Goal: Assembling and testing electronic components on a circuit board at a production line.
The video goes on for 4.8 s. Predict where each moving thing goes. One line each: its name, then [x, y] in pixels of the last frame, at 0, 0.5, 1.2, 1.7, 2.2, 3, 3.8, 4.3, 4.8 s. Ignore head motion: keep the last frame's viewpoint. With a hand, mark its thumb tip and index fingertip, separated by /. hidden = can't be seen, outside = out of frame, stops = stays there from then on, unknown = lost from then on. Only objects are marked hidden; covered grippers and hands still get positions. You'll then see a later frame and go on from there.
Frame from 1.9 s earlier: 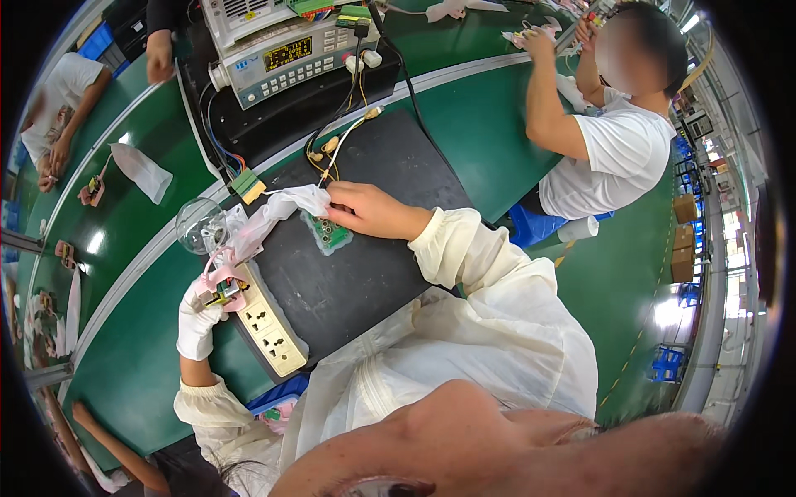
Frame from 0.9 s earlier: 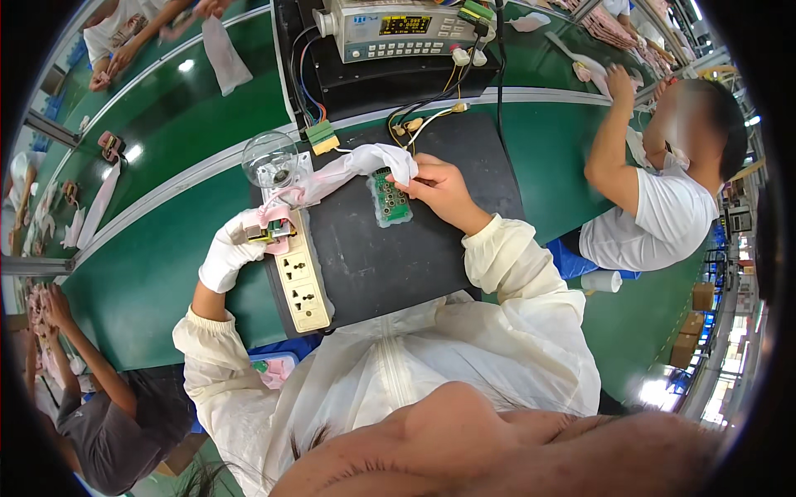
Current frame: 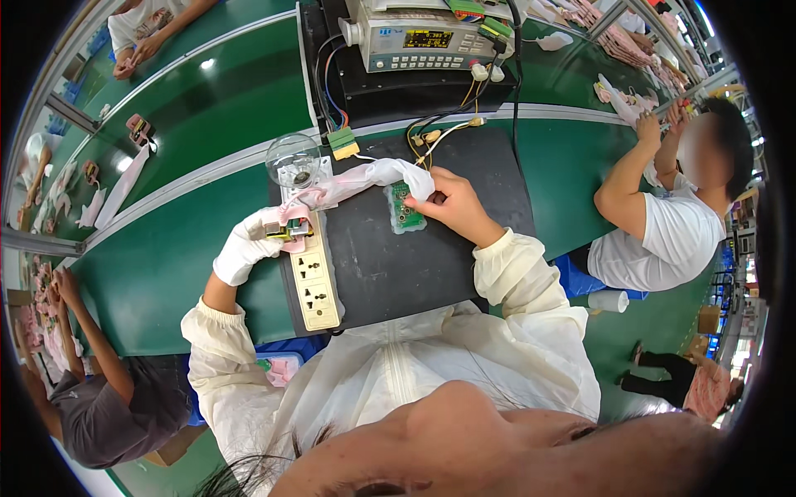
left hand: [285, 245]/[290, 212] [287, 248]/[286, 215] [287, 248]/[289, 212] [294, 251]/[294, 216] [299, 254]/[296, 223] [302, 252]/[296, 235] [298, 251]/[297, 228] [289, 241]/[294, 219] [296, 245]/[295, 219]
right hand: [413, 204]/[417, 190] [412, 203]/[414, 186] [422, 202]/[423, 192] [419, 205]/[416, 192] [424, 210]/[411, 198] [423, 208]/[419, 201] [417, 204]/[415, 198] [426, 192]/[422, 191] [413, 201]/[410, 197]

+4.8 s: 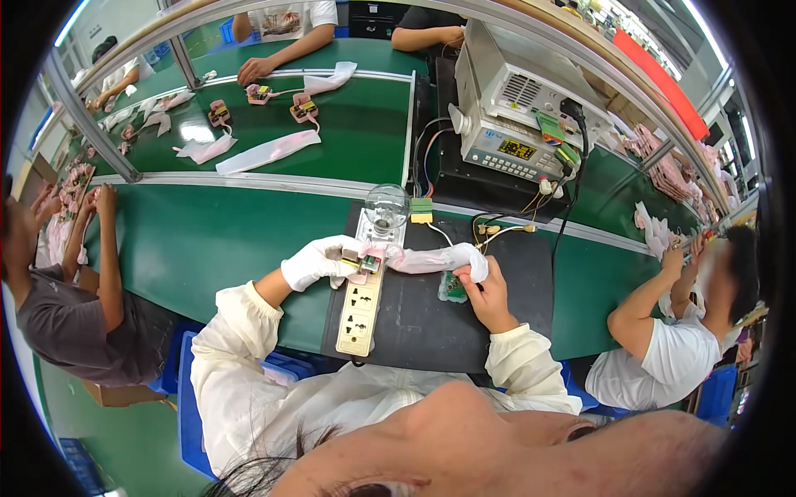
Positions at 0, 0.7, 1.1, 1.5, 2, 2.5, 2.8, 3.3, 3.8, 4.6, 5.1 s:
pink power adapter with sleeved cable: [364, 261] [358, 263] [362, 272] [369, 282] [443, 289] [579, 284] stops
pink power adapter with sleeved cable: [305, 108] [305, 108] [305, 108] [305, 108] [305, 108] [305, 108] [305, 108] [305, 108] [307, 130] [434, 368] [454, 306]
left hand: [358, 274]/[365, 254] [347, 269]/[357, 244] [344, 277]/[366, 255] [354, 292]/[371, 264] [329, 242]/[363, 250] [304, 202]/[316, 193] [324, 178]/[311, 154] [351, 132]/[333, 135] [321, 131]/[301, 90] [503, 413]/[531, 368] [443, 337]/[442, 295]
right hand: [466, 274]/[464, 271] [464, 280]/[457, 274] [381, 324]/[384, 294] [370, 322]/[387, 282] [457, 320]/[448, 281] [577, 296]/[580, 297] [587, 305]/[588, 308] [583, 343]/[581, 341] [519, 342]/[526, 317] [437, 384]/[421, 344] [461, 333]/[454, 306]

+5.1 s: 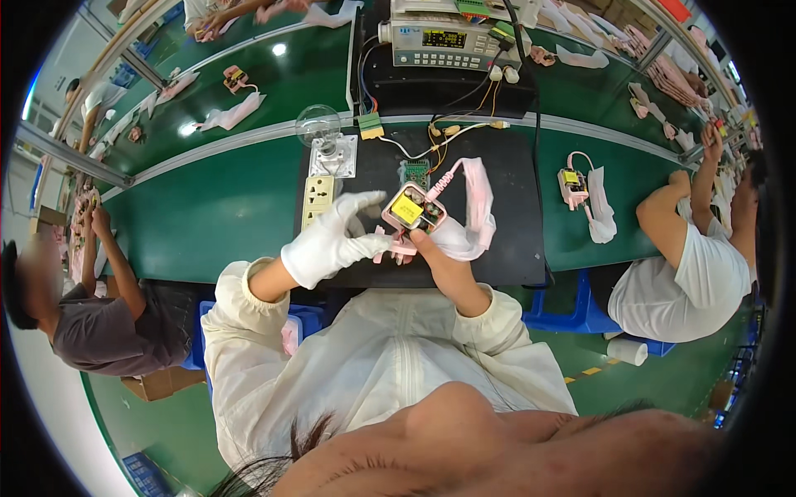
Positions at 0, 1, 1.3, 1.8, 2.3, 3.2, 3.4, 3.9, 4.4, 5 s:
pink power adapter with sleeved cable: [413, 214] [431, 243] [433, 243] [436, 241] [433, 244] [372, 270] [338, 250] [299, 178] [305, 178] [299, 184]
left hand: [389, 241]/[384, 198] [393, 214]/[389, 238] [397, 215]/[390, 239] [404, 214]/[393, 240] [400, 215]/[389, 244] [364, 287]/[377, 273] [334, 267]/[346, 247] [303, 187]/[305, 176] [308, 191]/[310, 181] [306, 192]/[304, 179]
right hand: [414, 238]/[410, 212] [425, 283]/[439, 199] [428, 285]/[438, 203] [434, 282]/[442, 203] [425, 288]/[438, 207] [412, 274]/[407, 237] [425, 248]/[425, 233] [420, 193]/[411, 186] [427, 175]/[423, 167] [315, 209]/[314, 163]

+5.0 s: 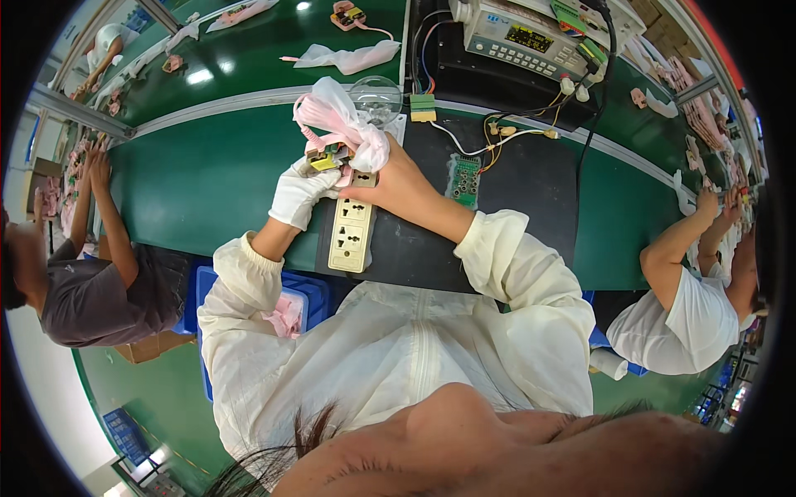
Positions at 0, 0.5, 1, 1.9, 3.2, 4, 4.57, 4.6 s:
pink power adapter with sleeved cable: [330, 159] [327, 161] [346, 166] stops
pink power adapter with sleeved cable: [347, 16] [347, 16] [347, 16] [347, 16] [256, 91] [480, 247] [448, 249] [444, 251]
left hand: [336, 169]/[334, 152] [339, 174]/[338, 156] [344, 175]/[340, 152] [344, 89]/[340, 63] [168, 47]/[181, 13] [459, 266]/[481, 211] [429, 260]/[434, 251] [426, 262]/[430, 253]
right hand: [349, 192]/[354, 140] [355, 188]/[363, 142] [473, 160]/[464, 157] [484, 187]/[482, 181] [487, 186]/[504, 159] [506, 241]/[493, 202] [452, 246]/[459, 207] [445, 249]/[451, 212]

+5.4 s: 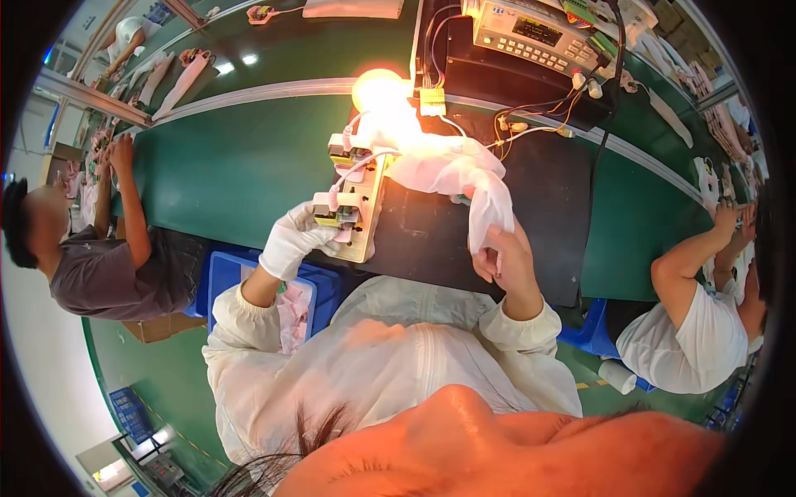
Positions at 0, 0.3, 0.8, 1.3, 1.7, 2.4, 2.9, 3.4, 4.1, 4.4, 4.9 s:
pink power adapter with sleeved cable: [352, 153] [352, 153] [352, 153] [347, 161] [347, 155] [347, 154] [354, 155] [349, 158] [266, 125] [259, 100] [519, 241]
left hand: [339, 225]/[338, 206] [335, 232]/[331, 205] [340, 239]/[340, 205] [338, 170]/[354, 145] [349, 181]/[359, 152] [346, 180]/[356, 157] [351, 166]/[360, 150] [349, 165]/[358, 147] [250, 144]/[277, 105] [214, 110]/[292, 47] [520, 238]/[525, 218]
right hand: [499, 226]/[473, 204] [491, 227]/[487, 212] [502, 226]/[501, 211] [516, 186]/[515, 173] [492, 196]/[490, 181] [494, 190]/[494, 177] [504, 177]/[501, 164] [495, 185]/[491, 171] [503, 187]/[500, 162] [475, 234]/[505, 197] [555, 273]/[535, 208]

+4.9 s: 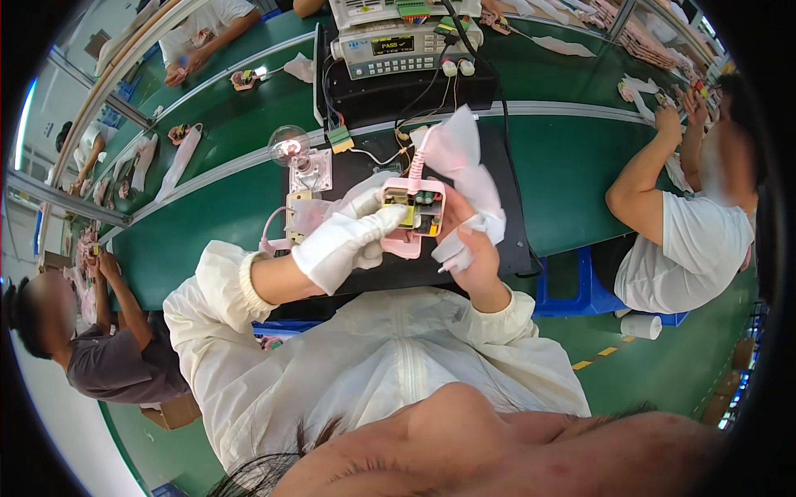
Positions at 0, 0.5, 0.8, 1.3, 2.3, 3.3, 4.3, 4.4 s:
pink power adapter with sleeved cable: [413, 211] [511, 181] [558, 140] [533, 144] [534, 142] hidden hidden hidden
pink power adapter with sleeved cable: [270, 248] [270, 248] [270, 248] [286, 256] [284, 261] [296, 256] [506, 169] [537, 132]
left hand: [398, 203]/[411, 192] [338, 269]/[352, 235] [237, 263]/[239, 238] [284, 266]/[279, 240] [277, 269]/[286, 253] [268, 257]/[294, 238] [340, 266]/[358, 247] [316, 264]/[329, 246]
right hand: [465, 229]/[432, 185] [545, 180]/[508, 159] [576, 129]/[564, 128] [534, 109]/[537, 98] [406, 191]/[407, 184] [403, 217]/[391, 204] [513, 186]/[501, 157] [539, 145]/[531, 129]

